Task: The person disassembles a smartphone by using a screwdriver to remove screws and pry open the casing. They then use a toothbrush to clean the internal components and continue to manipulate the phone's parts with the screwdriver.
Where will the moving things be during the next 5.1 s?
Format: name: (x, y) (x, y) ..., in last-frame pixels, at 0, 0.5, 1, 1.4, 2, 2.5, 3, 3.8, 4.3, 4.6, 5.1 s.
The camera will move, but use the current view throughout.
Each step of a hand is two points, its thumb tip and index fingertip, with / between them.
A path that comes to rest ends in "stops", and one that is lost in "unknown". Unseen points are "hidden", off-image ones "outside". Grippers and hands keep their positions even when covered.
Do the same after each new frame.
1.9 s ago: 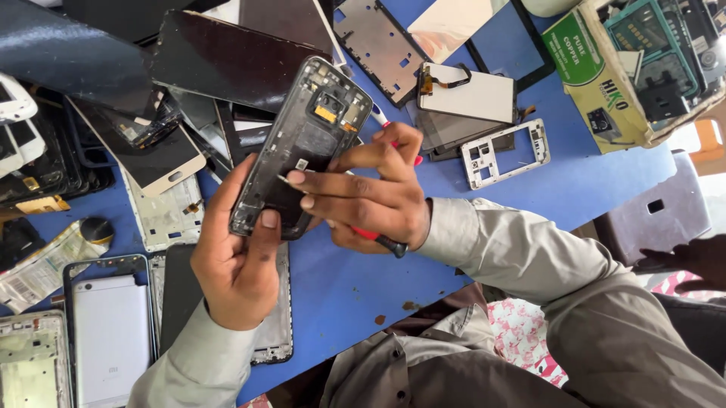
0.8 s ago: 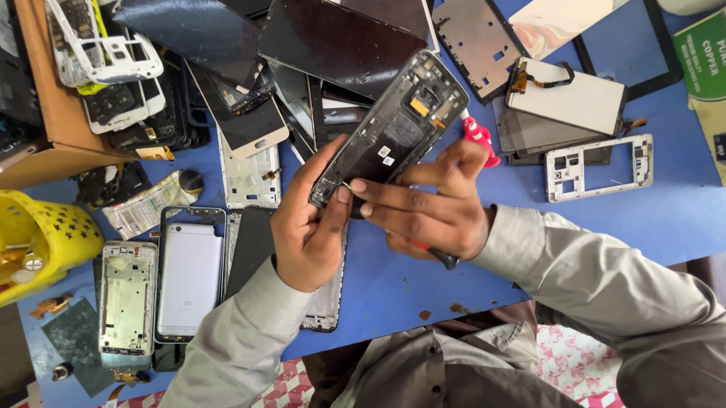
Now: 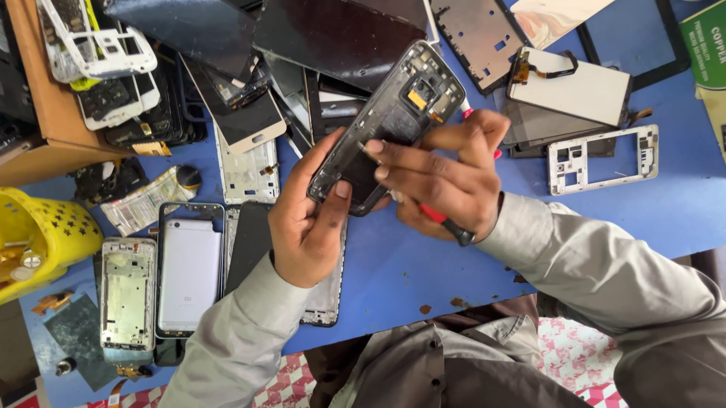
dark smartphone back housing: (386, 128) (383, 128) (387, 131) (389, 137) (394, 144) (331, 112) (323, 115) (343, 107) (366, 115) (363, 109) (370, 118)
red and black screwdriver: (424, 207) (427, 206) (420, 216) (419, 215) (412, 232) (532, 73) (478, 94) (467, 103) (455, 111) stops
toothbrush with pink figure handle and blue head: (467, 112) (467, 112) (467, 112) (467, 112) (467, 112) (467, 112) (467, 112) (495, 67) (415, 134) (405, 144) (395, 182)
left hand: (343, 187)/(336, 137) (341, 190)/(337, 142) (346, 189)/(340, 140) (345, 189)/(345, 143) (353, 185)/(351, 145) (293, 166)/(283, 127) (288, 166)/(275, 128) (310, 152)/(296, 105) (320, 178)/(320, 120) (314, 185)/(317, 127) (315, 183)/(322, 123)
right hand: (398, 181)/(388, 175) (406, 177)/(392, 173) (401, 183)/(388, 186) (393, 190)/(381, 181) (385, 210)/(376, 207) (503, 52)/(533, 86) (451, 102)/(483, 84) (486, 77)/(501, 77) (411, 131)/(398, 125) (395, 144)/(378, 122) (390, 177)/(393, 176)

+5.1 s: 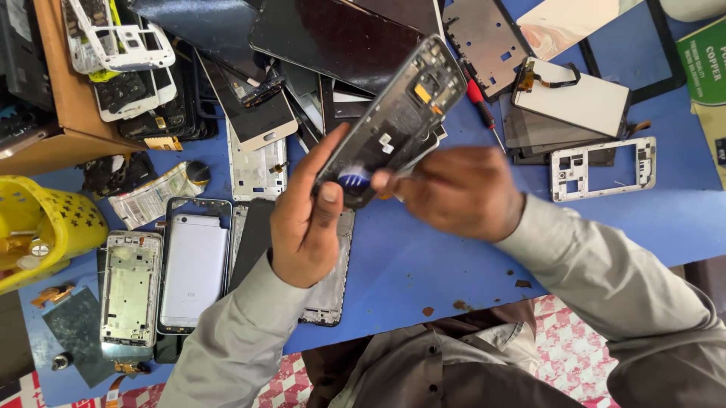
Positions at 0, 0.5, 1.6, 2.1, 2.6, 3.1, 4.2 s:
dark smartphone back housing: (391, 122) (401, 131) (388, 125) (372, 117) (384, 127) (396, 130) (396, 135)
toothbrush with pink figure handle and blue head: (414, 187) (418, 183) (414, 179) (473, 121) (419, 184) (406, 195) (411, 189)
left hand: (334, 186)/(340, 125) (311, 187)/(352, 131) (298, 185)/(336, 121) (279, 168)/(311, 113) (283, 173)/(320, 128) (305, 184)/(342, 138) (277, 198)/(353, 129)
right hand: (404, 182)/(408, 180) (406, 174)/(388, 165) (418, 168)/(400, 161) (476, 123)/(477, 90) (420, 178)/(396, 163) (412, 193)/(388, 176) (416, 189)/(389, 171)

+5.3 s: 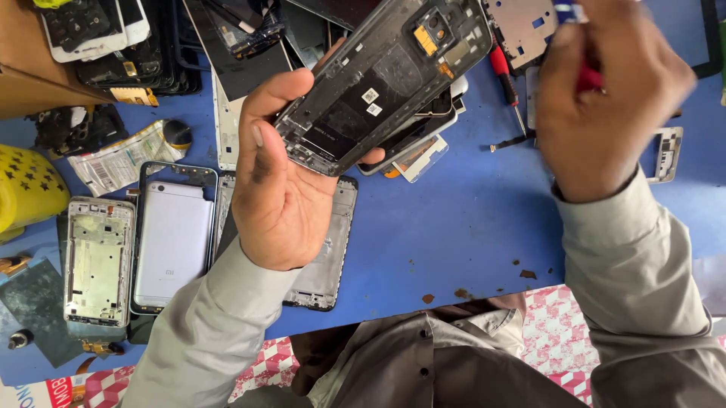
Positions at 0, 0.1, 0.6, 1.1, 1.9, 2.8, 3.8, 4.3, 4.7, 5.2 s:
dark smartphone back housing: (383, 79) (385, 84) (386, 96) (396, 105) (404, 118) (429, 131) (437, 139) (431, 142) (436, 150) (433, 159)
red and black screwdriver: (506, 82) (506, 82) (509, 61) (512, 42) (710, 93) (464, 204) (491, 192) (525, 146) (502, 195) (506, 200)
toothbrush with pink figure handle and blue head: (581, 51) (543, 49) (486, 62) stops
left hand: (259, 129)/(301, 92) (255, 125)/(305, 89) (254, 130)/(306, 88) (275, 137)/(318, 90) (321, 151)/(335, 99) (361, 167)/(383, 125) (370, 168)/(388, 132) (362, 171)/(389, 130) (369, 185)/(390, 139) (383, 178)/(395, 139)
right hand: (575, 51)/(575, 12) (547, 54)/(535, 29) (488, 85)/(502, 78) (526, 76)/(530, 40) (668, 68)/(626, 58) (435, 197)/(435, 183) (449, 183)/(464, 166) (481, 140)/(497, 122) (459, 182)/(473, 178) (455, 205)/(472, 190)

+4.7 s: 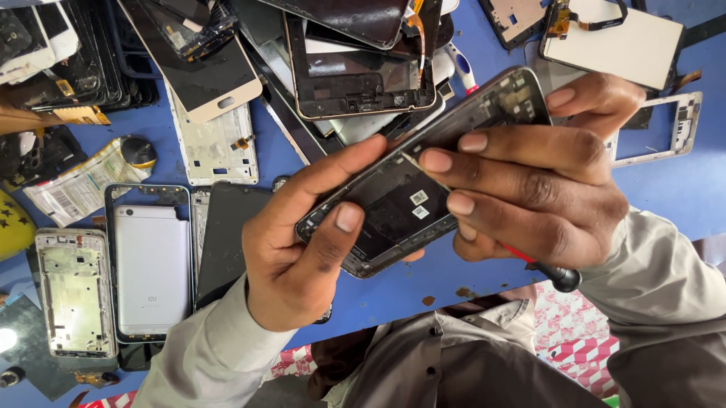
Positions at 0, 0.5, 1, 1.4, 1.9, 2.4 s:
red and black screwdriver: (499, 243) (504, 243) (486, 230) (492, 230) (516, 227) (504, 241)
left hand: (343, 223)/(368, 159) (361, 210)/(375, 158) (362, 207)/(373, 157) (360, 213)/(369, 165) stops
right hand: (452, 203)/(467, 204) (448, 231)/(467, 217) (431, 209)/(458, 208) (438, 204)/(465, 210) (461, 175)/(478, 182) (446, 198)/(469, 199)

